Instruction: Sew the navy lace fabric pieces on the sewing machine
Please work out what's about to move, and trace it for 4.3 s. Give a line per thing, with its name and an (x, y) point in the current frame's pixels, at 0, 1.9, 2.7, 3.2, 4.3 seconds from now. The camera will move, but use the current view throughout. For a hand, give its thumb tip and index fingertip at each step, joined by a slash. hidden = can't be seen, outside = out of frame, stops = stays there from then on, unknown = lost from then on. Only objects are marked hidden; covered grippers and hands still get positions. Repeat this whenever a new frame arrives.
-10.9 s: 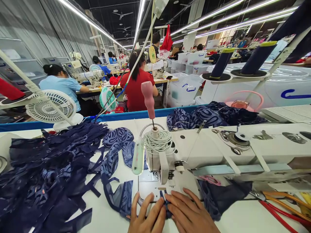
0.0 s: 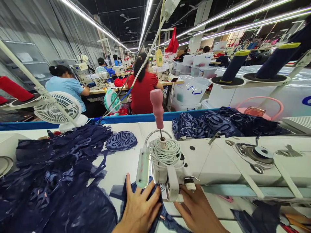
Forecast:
navy lace bra piece: (153, 206) (150, 200) (147, 196) (151, 198) (150, 195)
left hand: (159, 199)/(161, 189) (138, 208)/(150, 206) (157, 212)/(162, 210) (157, 201)/(161, 198) (155, 202)/(159, 197)
right hand: (180, 196)/(175, 199) outside/(174, 225) (173, 225)/(170, 226) (179, 225)/(163, 214) (172, 222)/(162, 212)

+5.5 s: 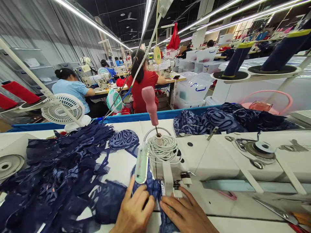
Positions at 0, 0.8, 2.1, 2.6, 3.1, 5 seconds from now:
navy lace bra piece: (153, 193) (153, 192) (141, 191) (139, 192) (137, 189) (135, 185)
left hand: (147, 202)/(154, 197) (149, 195)/(158, 188) unknown
right hand: (171, 212)/(161, 205) (169, 213)/(161, 204) (167, 204)/(160, 191) (167, 206)/(159, 194) (168, 206)/(161, 199) (162, 211)/(160, 197)

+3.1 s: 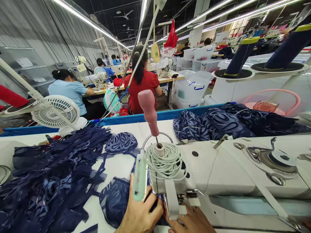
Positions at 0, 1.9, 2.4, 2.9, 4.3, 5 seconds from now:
navy lace bra piece: (136, 201) (134, 195) (132, 192) (137, 201) (125, 184) (123, 193)
right hand: (170, 220)/(162, 211) (163, 225)/(161, 208) (168, 224)/(165, 216) (169, 221)/(164, 213) (166, 194)/(155, 187) (166, 190)/(163, 194)

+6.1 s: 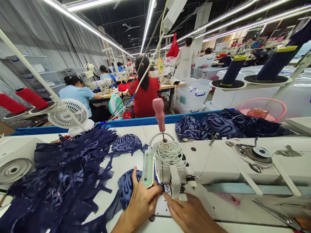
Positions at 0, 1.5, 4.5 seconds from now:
right hand: (173, 203)/(163, 193) (174, 200)/(162, 192) (188, 192)/(178, 191)

